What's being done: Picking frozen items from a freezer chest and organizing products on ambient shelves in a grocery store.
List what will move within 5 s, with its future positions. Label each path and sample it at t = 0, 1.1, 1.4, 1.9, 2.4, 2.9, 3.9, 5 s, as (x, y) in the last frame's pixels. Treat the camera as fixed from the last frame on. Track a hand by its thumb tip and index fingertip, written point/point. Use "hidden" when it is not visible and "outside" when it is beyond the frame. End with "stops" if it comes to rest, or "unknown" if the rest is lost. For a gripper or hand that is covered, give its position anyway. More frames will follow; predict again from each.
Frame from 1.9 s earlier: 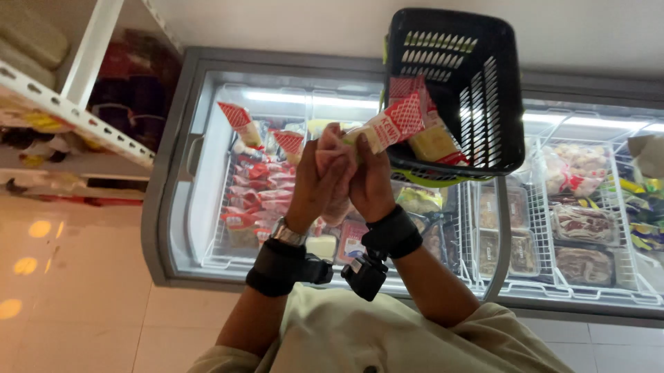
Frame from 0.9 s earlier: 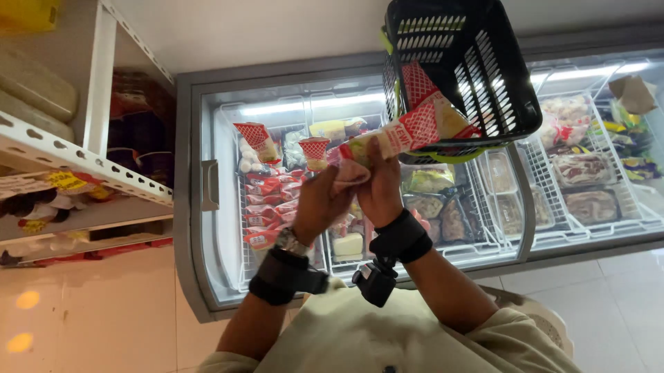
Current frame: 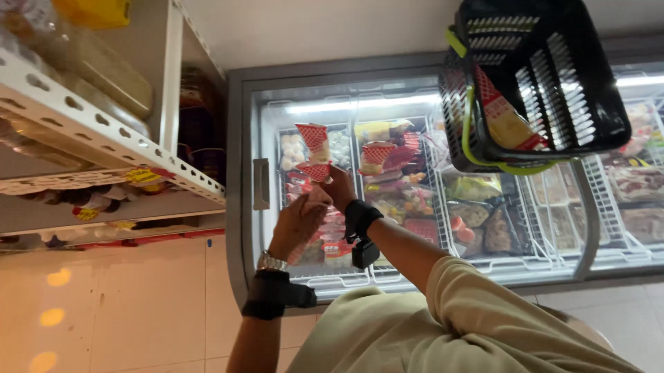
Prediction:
pink cloth: (315, 202) (327, 144) (455, 14) outside (440, 0) outside (343, 91) (366, 76)
small red-and-white mayonnaise pouch: (316, 173) (303, 98) stops
small red-and-white mayonnaise pouch: (482, 76) (482, 76) (482, 76) (482, 76) (435, 52) outside (377, 110) (380, 121)
left hand: (323, 210)/(320, 200) (322, 136)/(323, 121) (458, 5)/outside (454, 14)/outside outside outside (342, 81)/(327, 68) (365, 92)/(361, 72)
right hand: (315, 181)/(321, 169) (359, 183)/(352, 143) (441, 12)/outside (419, 30)/(410, 12) (437, 19)/(434, 5) outside (382, 127)/(386, 102) (380, 134)/(376, 112)

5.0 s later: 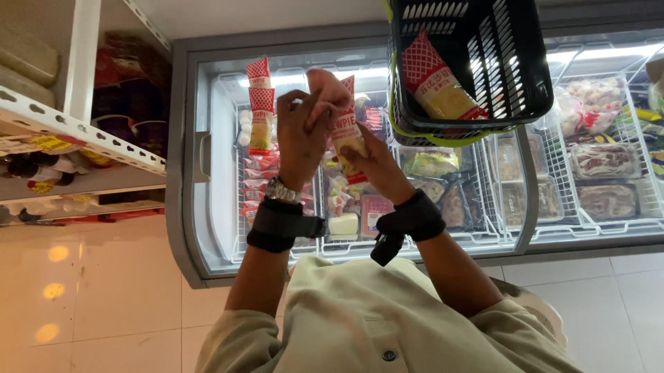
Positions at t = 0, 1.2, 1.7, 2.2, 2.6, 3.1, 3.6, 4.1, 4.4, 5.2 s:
pink cloth: (326, 95) (332, 105) (356, 125) (347, 125) (357, 128) (381, 141) (320, 74) (307, 167) (273, 175) (236, 185)
small red-and-white mayonnaise pouch: (349, 135) (353, 133) (365, 109) (352, 109) (360, 100) (380, 89) (342, 141) (327, 124) (288, 145) (240, 121)
left hand: (326, 112)/(321, 91) (333, 120)/(325, 104) (349, 140)/(348, 118) (341, 143)/(342, 124) (352, 141)/(343, 120) (367, 160)/(369, 132) (319, 90)/(312, 64) (325, 175)/(316, 152) (281, 173)/(274, 163) (247, 146)/(241, 142)
right hand: (344, 152)/(342, 127) (349, 147)/(347, 123) (370, 131)/(362, 113) (364, 126)/(352, 112) (376, 104)/(343, 102) (394, 94)/(365, 82) (343, 145)/(333, 133) (312, 147)/(322, 122) (282, 173)/(285, 150) (254, 147)/(257, 143)

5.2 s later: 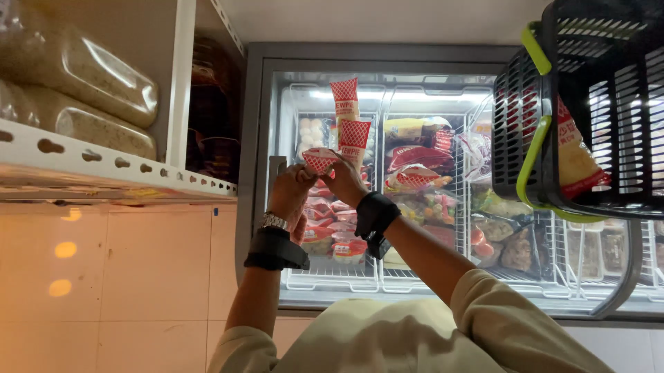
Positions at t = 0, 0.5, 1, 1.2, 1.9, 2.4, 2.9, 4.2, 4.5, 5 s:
pink cloth: (299, 220) (338, 207) (637, 39) outside outside outside (436, 91) (423, 122) (400, 118) (459, 122)
small red-and-white mayonnaise pouch: (323, 163) (300, 112) stops
large red-and-white mayonnaise pouch: (573, 153) (573, 153) (573, 153) (573, 153) (568, 94) outside outside (446, 161) (448, 153) (450, 151)
left hand: (317, 177)/(308, 169) (357, 183)/(350, 169) (615, 77)/outside outside outside outside (431, 97)/(399, 47) (429, 141)/(419, 115) (422, 132)/(395, 97) (461, 150)/(466, 115)
right hand: (321, 175)/(325, 172) (357, 224)/(361, 170) (616, 70)/(646, 36) outside outside outside outside (501, 149)/(505, 131) (510, 117)/(512, 134) (480, 136)/(491, 107)

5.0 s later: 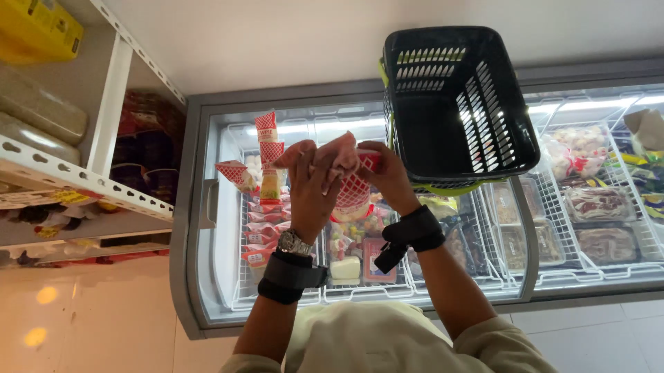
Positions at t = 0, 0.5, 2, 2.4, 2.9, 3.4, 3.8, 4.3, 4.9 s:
pink cloth: (330, 157) (334, 162) (313, 159) (319, 170) (344, 183) (353, 185) (326, 160) (300, 206) (321, 244)
large red-and-white mayonnaise pouch: (353, 186) (358, 189) (349, 185) (356, 181) (347, 172) (338, 166) (353, 178) (357, 195) (343, 182)
left hand: (339, 177)/(331, 152) (341, 184)/(330, 158) (318, 177)/(315, 155) (322, 188)/(312, 163) (355, 199)/(351, 195) (375, 197)/(370, 181) (333, 165)/(319, 157) (297, 188)/(286, 191) (331, 231)/(328, 221)
right hand: (359, 169)/(360, 149) (368, 154)/(371, 154) (343, 204)/(364, 159) (337, 204)/(357, 162) (342, 199)/(345, 180) (334, 190)/(338, 172) (326, 198)/(339, 173) (340, 216)/(347, 189) (343, 217)/(352, 182)

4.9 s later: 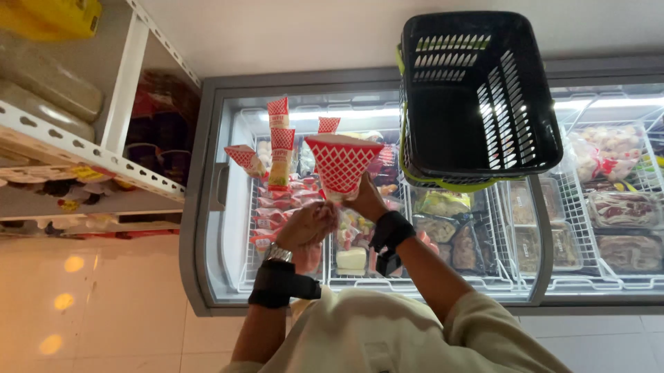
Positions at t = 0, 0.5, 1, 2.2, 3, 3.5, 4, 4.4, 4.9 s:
pink cloth: (316, 228) (407, 159) (414, 133) (400, 144) (436, 139) (491, 115) (428, 155) (407, 204) (408, 214)
large red-and-white mayonnaise pouch: (340, 166) (317, 153) stops
black plastic shopping basket: (478, 97) (478, 97) (478, 97) (478, 97) (478, 97) (478, 97) (461, 99) (470, 128) (466, 133)
left hand: (327, 216)/(324, 206) (416, 156)/(419, 135) (454, 97)/(466, 63) (403, 146)/(391, 145) (492, 94)/(489, 73) (500, 98)/(496, 42) (422, 171)/(441, 148) (424, 225)/(436, 214) (406, 236)/(401, 202)
right hand: (340, 202)/(350, 167) (422, 165)/(432, 138) (465, 72)/(469, 56) (401, 134)/(404, 129) (487, 68)/(489, 59) (477, 111)/(524, 66) (454, 183)/(453, 182) (452, 234)/(447, 228) (460, 211)/(454, 209)

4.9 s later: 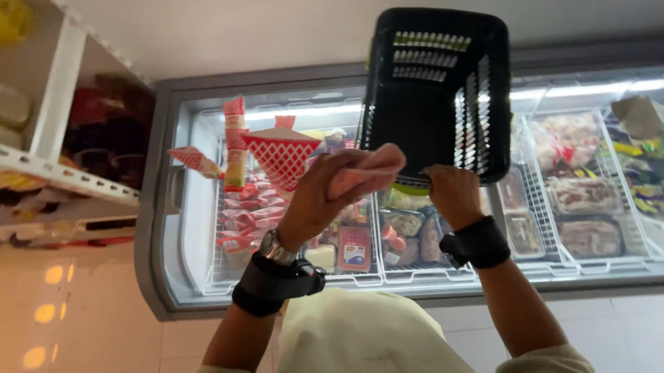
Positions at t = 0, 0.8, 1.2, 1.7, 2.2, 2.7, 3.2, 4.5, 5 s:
pink cloth: (368, 172) (298, 170) (296, 139) (344, 163) (363, 168) (334, 164) (300, 178) hidden (226, 159)
large red-and-white mayonnaise pouch: (280, 161) (310, 143) (328, 159) (354, 187) (328, 184) (365, 178) (345, 169) (234, 164) (114, 147)
black plastic shopping basket: (438, 98) (448, 82) stops
left hand: (367, 193)/(361, 160) (300, 159)/(299, 154) (295, 147)/(292, 135) (337, 163)/(343, 153) (362, 179)/(368, 168) (331, 179)/(328, 157) (324, 194)/(305, 162) (262, 220)/(260, 179) (162, 199)/(155, 171)
right hand: (431, 176)/(426, 175) (311, 155)/(320, 128) (328, 177)/(332, 156) (349, 187)/(350, 168) (355, 194)/(348, 186) (373, 180)/(368, 168) (349, 185)/(351, 160) (267, 216)/(283, 179) (161, 202)/(168, 173)

